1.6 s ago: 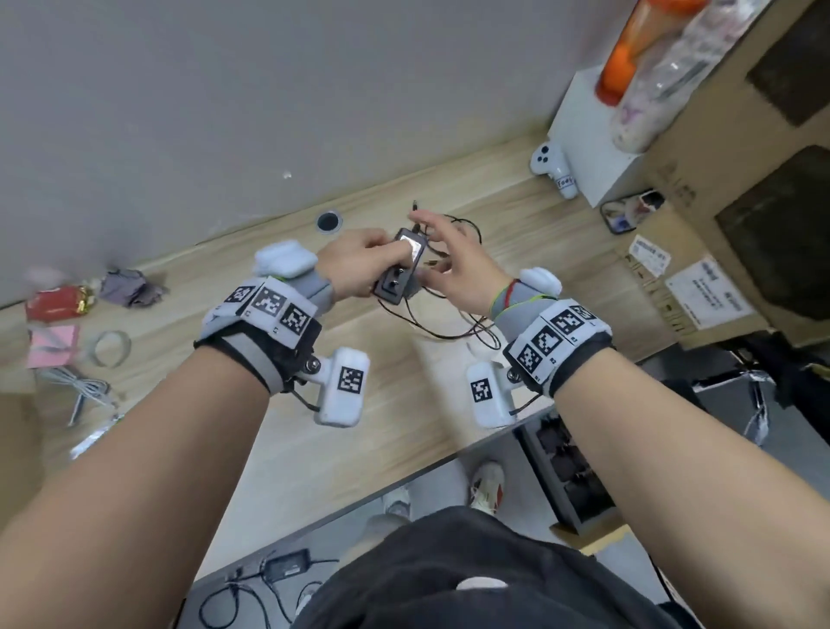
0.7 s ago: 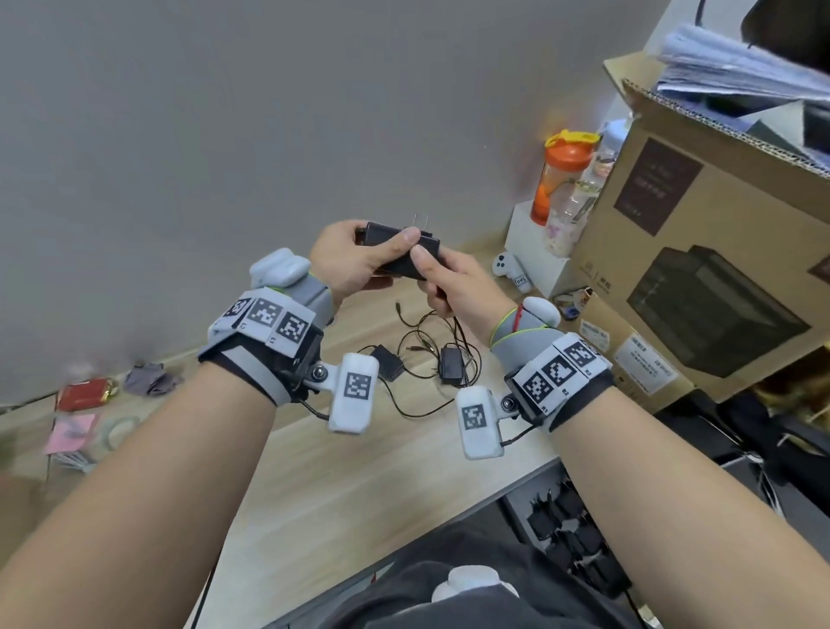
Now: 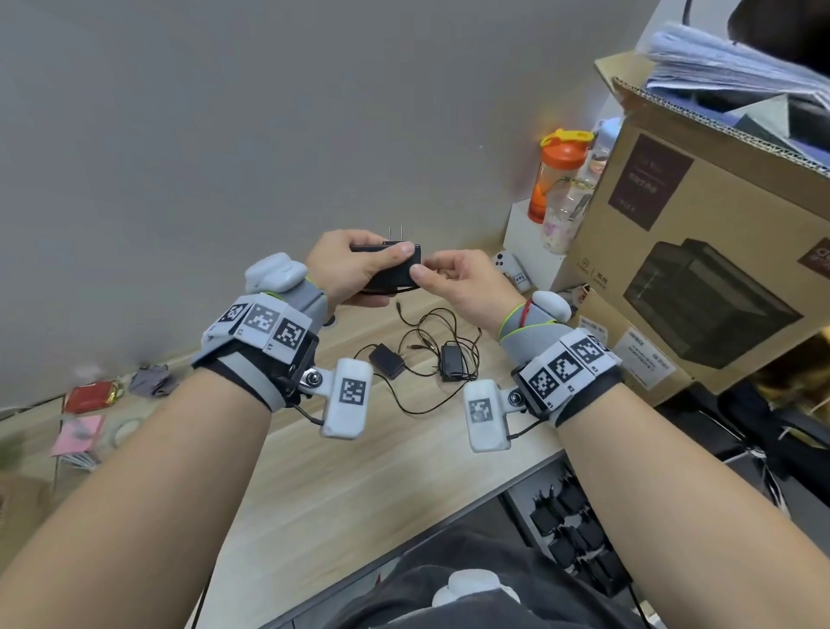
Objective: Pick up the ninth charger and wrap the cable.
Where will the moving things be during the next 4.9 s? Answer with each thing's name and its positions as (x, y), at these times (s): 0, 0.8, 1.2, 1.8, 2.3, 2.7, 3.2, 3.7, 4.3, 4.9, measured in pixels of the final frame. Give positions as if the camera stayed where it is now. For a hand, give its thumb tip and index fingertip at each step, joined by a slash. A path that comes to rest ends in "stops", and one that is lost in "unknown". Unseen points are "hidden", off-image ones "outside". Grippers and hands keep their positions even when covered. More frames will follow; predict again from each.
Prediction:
black charger with cable: (392, 266) (396, 279) (418, 263) (385, 247) (414, 274) (416, 247) (386, 243) (421, 264) (388, 223) (413, 277)
left hand: (415, 244)/(402, 252) (431, 281)/(405, 276) (441, 269)/(421, 259) (415, 242)/(379, 240) (436, 281)/(410, 263) (440, 248)/(415, 238) (414, 240)/(381, 233) (443, 272)/(415, 253) (416, 217)/(384, 217) (435, 285)/(407, 266)
right hand: (413, 266)/(408, 277) (428, 236)/(439, 244) (430, 227)/(429, 248) (405, 269)/(404, 284) (421, 227)/(436, 235) (431, 237)/(432, 265) (403, 260)/(403, 274) (429, 214)/(440, 223) (410, 260)/(406, 271) (421, 234)/(432, 239)

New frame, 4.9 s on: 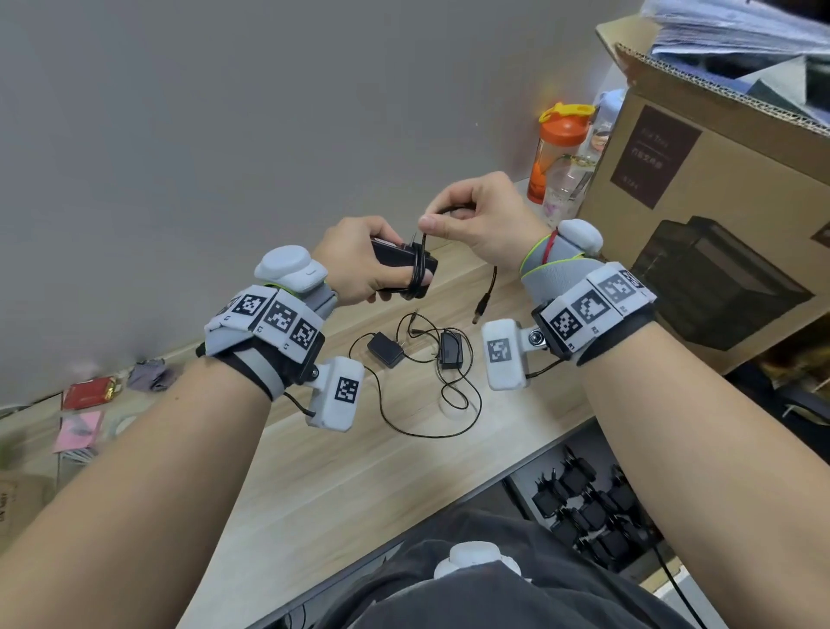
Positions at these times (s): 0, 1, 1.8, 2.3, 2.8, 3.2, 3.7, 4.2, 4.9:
black charger with cable: (406, 266) (377, 226) (393, 226) (401, 225) (408, 232) (398, 241) (406, 252) (421, 271) (513, 335)
left hand: (429, 274)/(399, 254) (407, 220)/(370, 213) (399, 214)/(399, 204) (407, 213)/(392, 203) (409, 217)/(396, 214) (399, 195)/(396, 231) (421, 209)/(419, 243) (445, 252)/(434, 257) (514, 314)/(517, 328)
right hand: (413, 221)/(425, 225) (406, 253)/(403, 268) (402, 239)/(424, 213) (412, 227)/(429, 224) (419, 214)/(426, 201) (425, 227)/(420, 215) (450, 215)/(452, 210) (439, 223)/(450, 235) (517, 321)/(515, 327)

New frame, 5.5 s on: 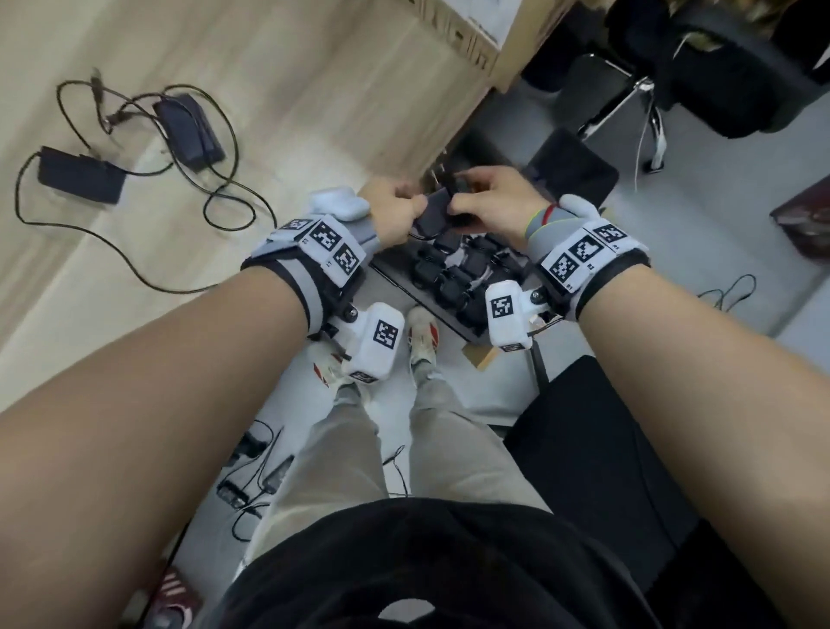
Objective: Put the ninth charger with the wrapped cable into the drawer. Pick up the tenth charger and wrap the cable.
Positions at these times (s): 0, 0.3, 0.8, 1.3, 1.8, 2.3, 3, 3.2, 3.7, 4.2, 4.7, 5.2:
black charger with cable: (436, 208) (479, 210) (481, 193) (479, 200) (473, 206) stops
black charger with cable: (189, 131) (189, 131) (189, 131) (189, 131) (189, 131) (189, 131) (181, 127) (197, 146) (186, 139) outside outside outside
left hand: (422, 195)/(425, 193) (448, 241)/(444, 231) (441, 269)/(433, 261) (445, 268)/(435, 256) (460, 252)/(466, 250) (276, 184)/(280, 191) (89, 222)/(96, 212) (83, 212)/(91, 202) (66, 177)/(75, 167) outside outside unknown
right hand: (447, 208)/(438, 193) (478, 213)/(473, 196) (485, 188)/(488, 168) (491, 194)/(496, 179) (480, 210)/(473, 214) (304, 128)/(299, 137) (172, 156)/(167, 108) (167, 158)/(181, 116) (169, 175)/(204, 125) outside unknown

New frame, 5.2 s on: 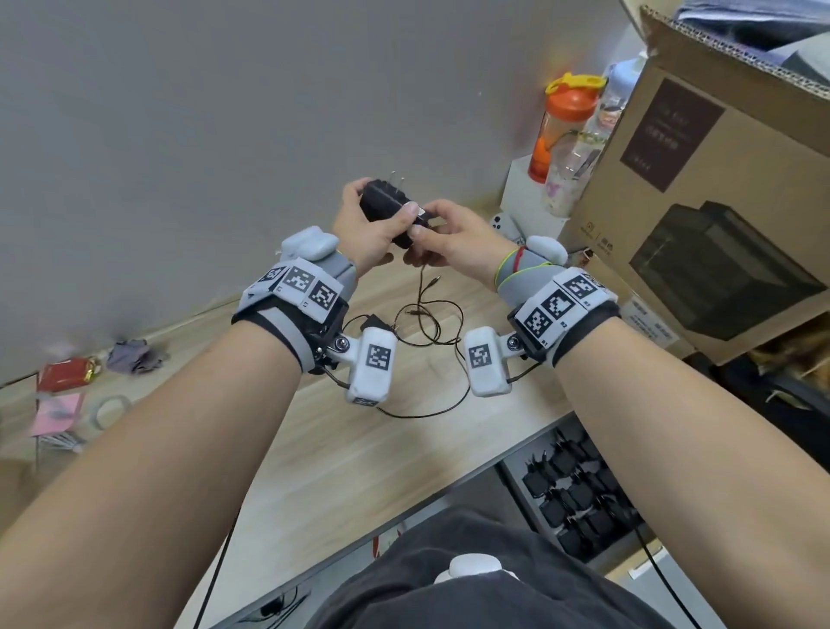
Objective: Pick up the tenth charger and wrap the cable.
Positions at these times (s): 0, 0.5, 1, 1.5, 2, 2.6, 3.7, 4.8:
black charger with cable: (390, 211) (372, 215) (394, 219) (405, 229) (407, 225) (398, 239) (400, 198) (432, 246)
left hand: (414, 201)/(384, 191) (401, 201)/(386, 203) (418, 224)/(410, 231) (428, 235)/(410, 226) (432, 218)/(411, 229) (430, 243)/(400, 241) (426, 199)/(407, 199) (451, 260)/(434, 245)
right hand: (410, 232)/(413, 226) (409, 225)/(407, 240) (414, 231)/(428, 253) (420, 209)/(424, 229) (434, 237)/(431, 257) (424, 240)/(440, 255) (422, 215)/(416, 241) (447, 190)/(455, 209)

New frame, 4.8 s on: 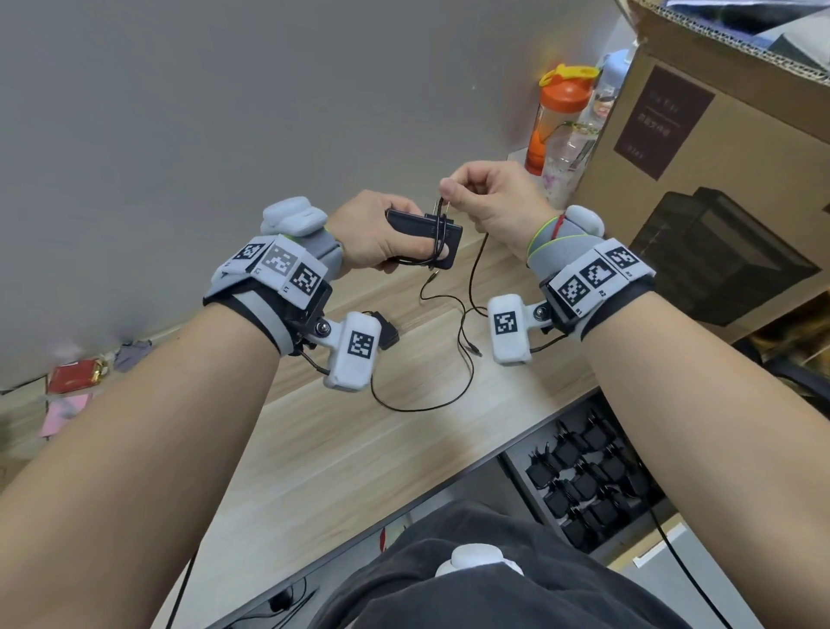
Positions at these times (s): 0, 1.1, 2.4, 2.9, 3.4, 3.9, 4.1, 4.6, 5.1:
black charger with cable: (425, 239) (421, 226) (418, 234) (433, 225) (391, 184) (409, 223) (404, 213) (407, 200) (417, 202)
left hand: (444, 251)/(427, 237) (439, 237)/(421, 226) (435, 244)/(411, 233) (450, 238)/(427, 227) (417, 181)/(389, 187) (429, 226)/(423, 212) (420, 212)/(412, 198) (402, 197)/(399, 178) (423, 199)/(409, 180)
right hand: (439, 182)/(448, 201) (437, 182)/(452, 192) (434, 182)/(445, 192) (439, 177)/(442, 207) (419, 219)/(413, 236) (432, 196)/(424, 196) (437, 182)/(431, 182) (413, 218)/(427, 210) (427, 203)/(447, 202)

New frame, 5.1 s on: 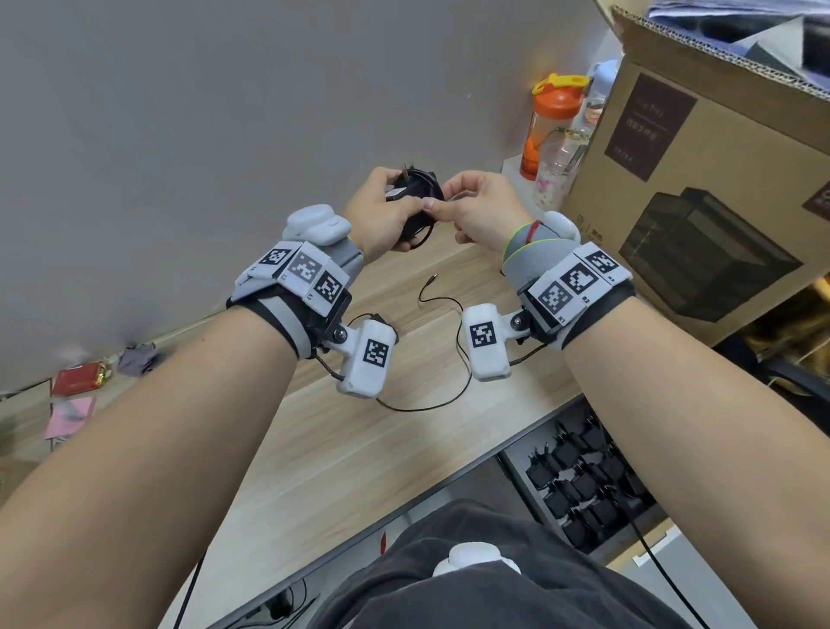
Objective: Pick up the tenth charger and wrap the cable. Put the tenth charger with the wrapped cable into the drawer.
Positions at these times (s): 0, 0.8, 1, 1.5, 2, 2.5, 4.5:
black charger with cable: (415, 202) (413, 216) (411, 218) (416, 227) (433, 245) (505, 308) (534, 441)
left hand: (421, 199)/(407, 182) (407, 200)/(406, 217) (408, 189)/(393, 212) (422, 199)/(402, 225) (444, 216)/(425, 250) (503, 284)/(505, 297) unknown
right hand: (424, 203)/(443, 201) (433, 184)/(420, 190) (427, 204)/(420, 194) (446, 196)/(444, 197) (449, 204)/(455, 221) (508, 276)/(501, 292) (539, 441)/(545, 427)

